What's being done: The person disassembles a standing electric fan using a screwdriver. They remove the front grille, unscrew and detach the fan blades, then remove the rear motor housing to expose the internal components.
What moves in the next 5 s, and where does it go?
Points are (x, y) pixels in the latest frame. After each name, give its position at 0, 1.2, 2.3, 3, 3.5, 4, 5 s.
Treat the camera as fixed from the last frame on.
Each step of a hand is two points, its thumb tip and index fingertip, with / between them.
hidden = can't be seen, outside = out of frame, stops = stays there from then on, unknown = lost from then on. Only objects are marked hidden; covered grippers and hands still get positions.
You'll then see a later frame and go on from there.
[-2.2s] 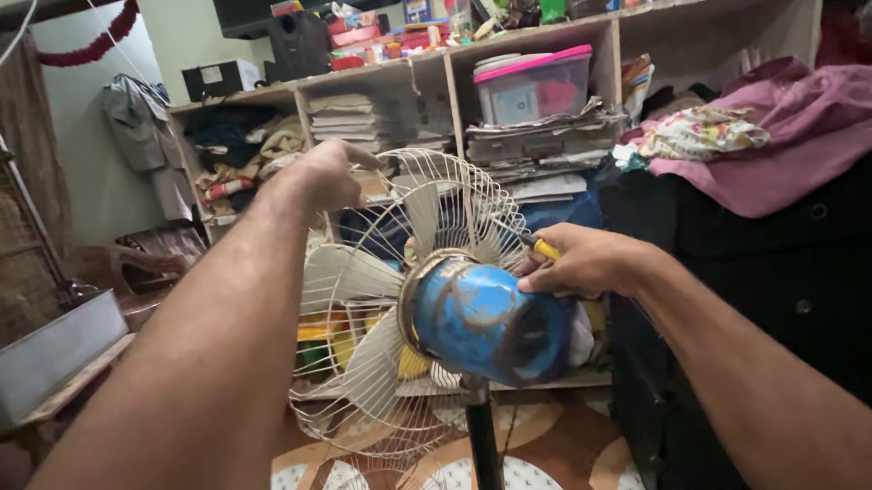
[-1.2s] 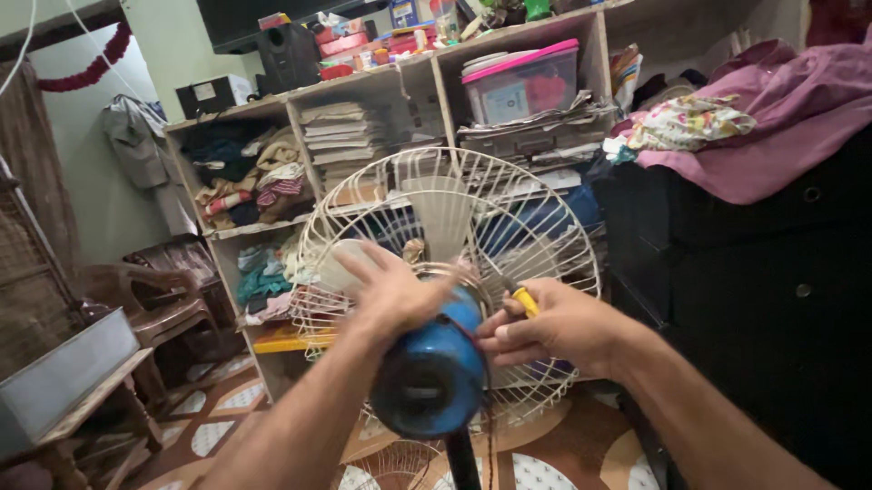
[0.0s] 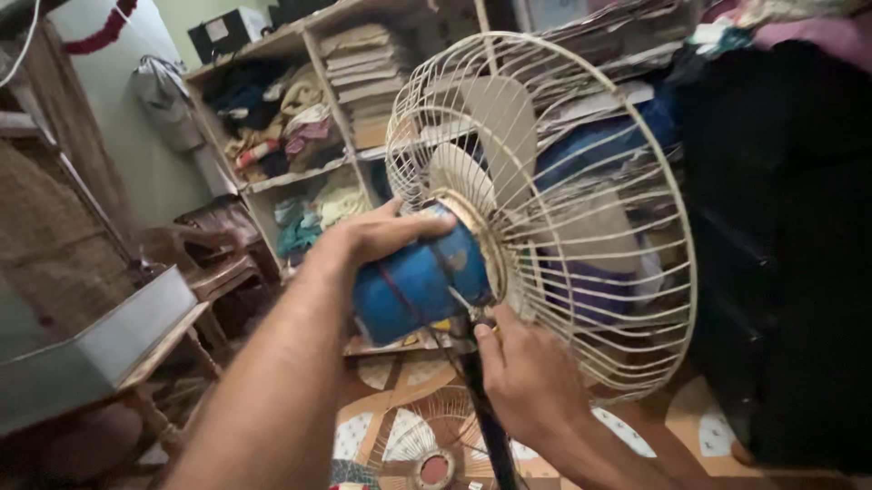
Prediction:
standing fan with white wire grille: (497, 245) (475, 255) (478, 252) (473, 248) (479, 247) (475, 248) (473, 241)
yellow-handled screwdriver: (480, 318) (455, 323) (459, 320) (452, 313) (491, 347) (457, 311) (438, 303)
left hand: (443, 236)/(409, 220) (437, 239)/(398, 247) (439, 243)/(397, 238) stops
right hand: (481, 331)/(488, 329) (463, 349)/(462, 318) (458, 322)/(473, 334) (450, 320)/(466, 335) (458, 328)/(452, 330) (464, 334)/(468, 313) (458, 341)/(441, 296)

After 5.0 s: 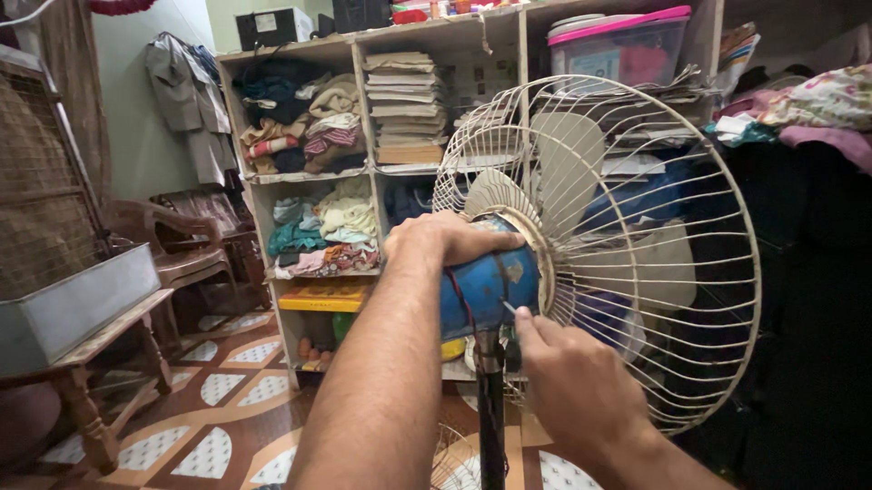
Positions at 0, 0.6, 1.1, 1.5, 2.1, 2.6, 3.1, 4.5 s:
yellow-handled screwdriver: (516, 313) (555, 355) (526, 326) (568, 351) (516, 319) (552, 356) (530, 329) (528, 335)
right hand: (535, 355)/(519, 307) (551, 340)/(534, 332) (530, 338)/(521, 338) (559, 332)/(536, 331) (541, 345)/(537, 312) (544, 331)/(527, 340) (546, 344)/(536, 334) (537, 345)/(527, 329)

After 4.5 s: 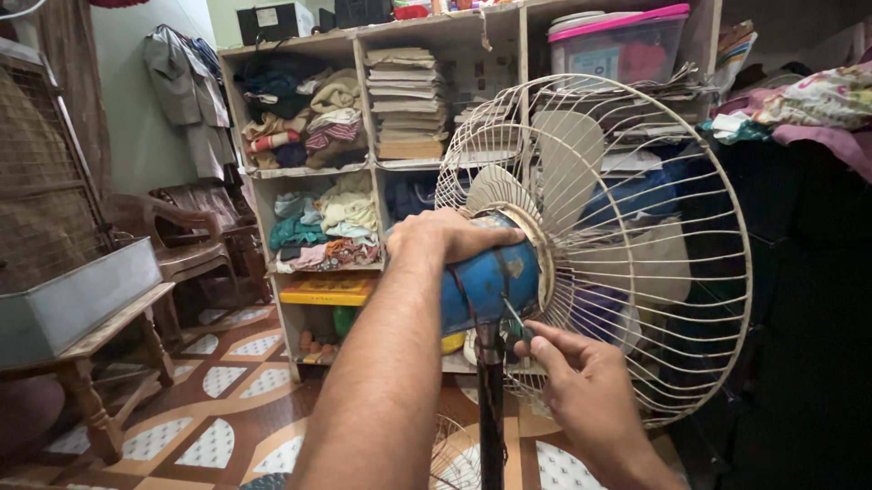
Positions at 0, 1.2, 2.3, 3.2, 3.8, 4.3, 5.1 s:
yellow-handled screwdriver: (525, 329) (538, 339) (536, 359) (542, 355) (520, 320) (516, 334) (518, 329)
right hand: (533, 339)/(524, 323) (533, 341)/(540, 336) (545, 345)/(511, 335) (541, 338)/(522, 328) (529, 365)/(524, 318) (523, 341)/(512, 342) (524, 337)/(525, 339)

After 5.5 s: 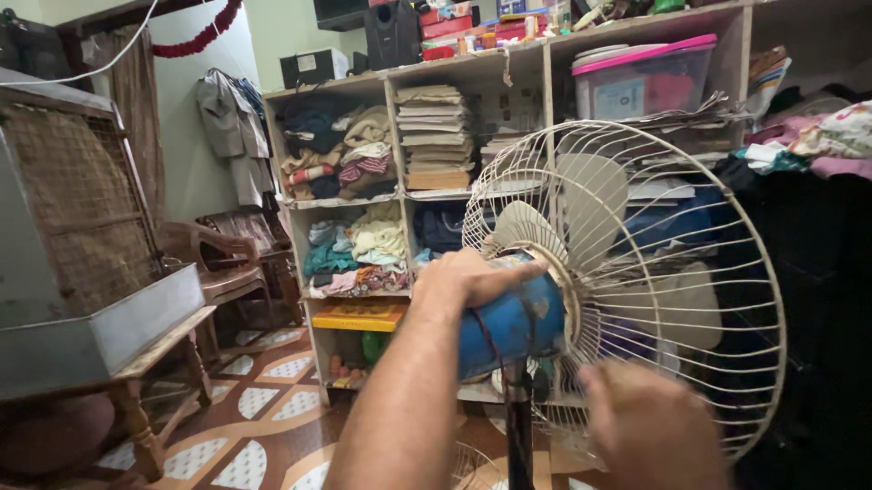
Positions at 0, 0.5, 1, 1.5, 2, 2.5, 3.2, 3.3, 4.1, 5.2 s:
standing fan with white wire grille: (576, 293) (580, 290) (597, 288) (603, 296) (602, 310) (604, 299) (601, 295) (599, 294) (601, 288) (599, 284)
yellow-handled screwdriver: (597, 381) hidden hidden hidden (593, 392) (581, 375) (579, 375) (577, 374) (579, 361) (584, 390)
blue rear motor cover: (490, 329) (474, 317) (490, 311) (513, 341) (515, 349) (517, 340) (518, 334) (518, 333) (521, 327) (520, 323)
left hand: (546, 268)/(483, 256) (496, 387)/(418, 254) (507, 376)/(443, 280) (587, 296)/(487, 277) (595, 309)/(505, 286) (597, 307)/(498, 279) (595, 303)/(499, 280) (595, 302)/(499, 279) (595, 294)/(505, 271) unknown
right hand: (590, 362)/(598, 368) (611, 254)/(674, 183) (636, 248)/(694, 202) (669, 236)/(708, 205) (614, 399)/(597, 411) (596, 384)/(581, 394) (592, 382)/(575, 385) (592, 382)/(575, 386) (591, 370)/(570, 377) (581, 373)/(565, 373)

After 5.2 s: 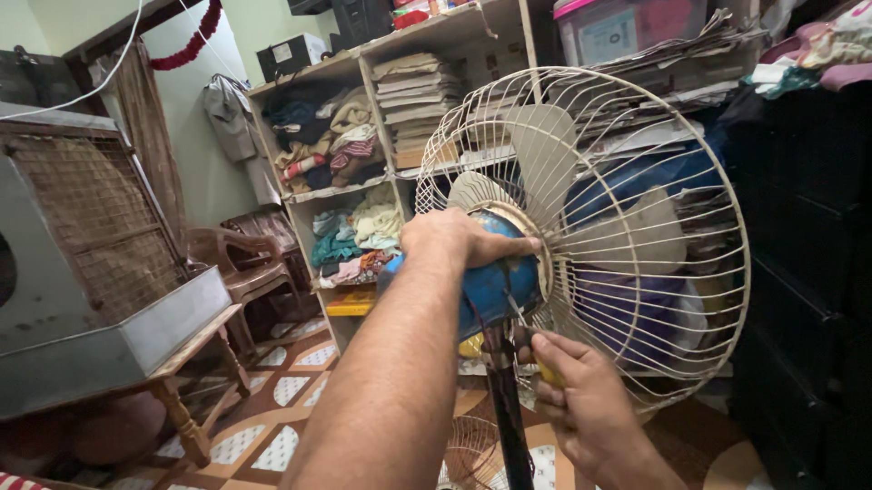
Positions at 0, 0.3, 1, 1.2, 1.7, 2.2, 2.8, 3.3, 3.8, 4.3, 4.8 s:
standing fan with white wire grille: (549, 247) (548, 246) (553, 249) (557, 250) (550, 250) (548, 250) (545, 249) (548, 255) (581, 267) stops
yellow-handled screwdriver: (541, 357) (542, 340) (534, 331) (552, 344) (539, 334) (550, 308) (546, 300) (568, 343) (492, 394) (510, 411) (511, 424)
blue rear motor cover: (473, 295) (473, 294) (480, 295) (486, 296) (483, 296) (483, 293) (485, 297) (476, 309) (457, 327) (461, 329) (449, 324)
right hand: (536, 340)/(523, 342) (532, 341)/(534, 321) (536, 337)/(533, 355) (541, 338)/(545, 342) (543, 341)/(546, 339) (519, 298)/(517, 320) (509, 302)/(513, 307) (541, 330)/(547, 332) (506, 343)/(501, 347) (516, 350)/(508, 357) (517, 361)/(509, 370)

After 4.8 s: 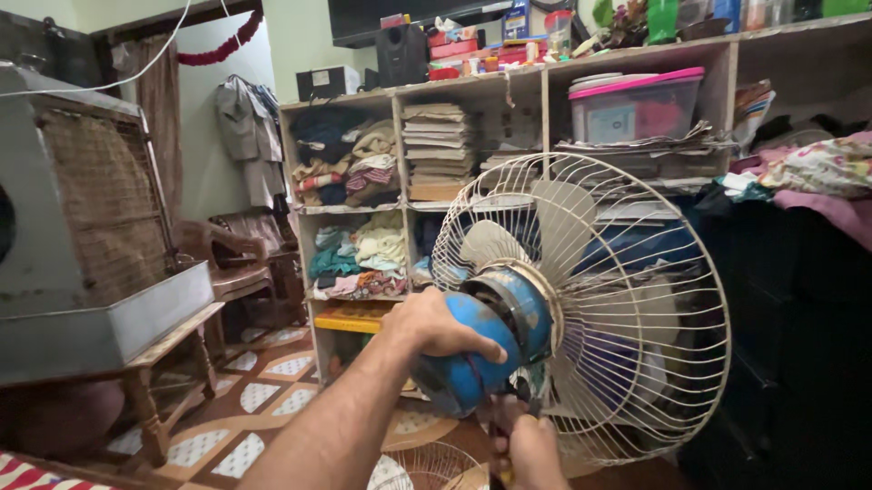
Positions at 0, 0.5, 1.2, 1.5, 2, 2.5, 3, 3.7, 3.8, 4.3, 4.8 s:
yellow-handled screwdriver: (501, 456) outside outside outside outside outside outside outside outside outside outside
left hand: (498, 362)/(435, 316) (406, 362)/(370, 375) outside outside outside outside outside outside outside outside outside/(277, 487)
right hand: (512, 399)/(504, 407) outside outside outside outside outside outside outside outside (314, 487)/outside (318, 484)/outside

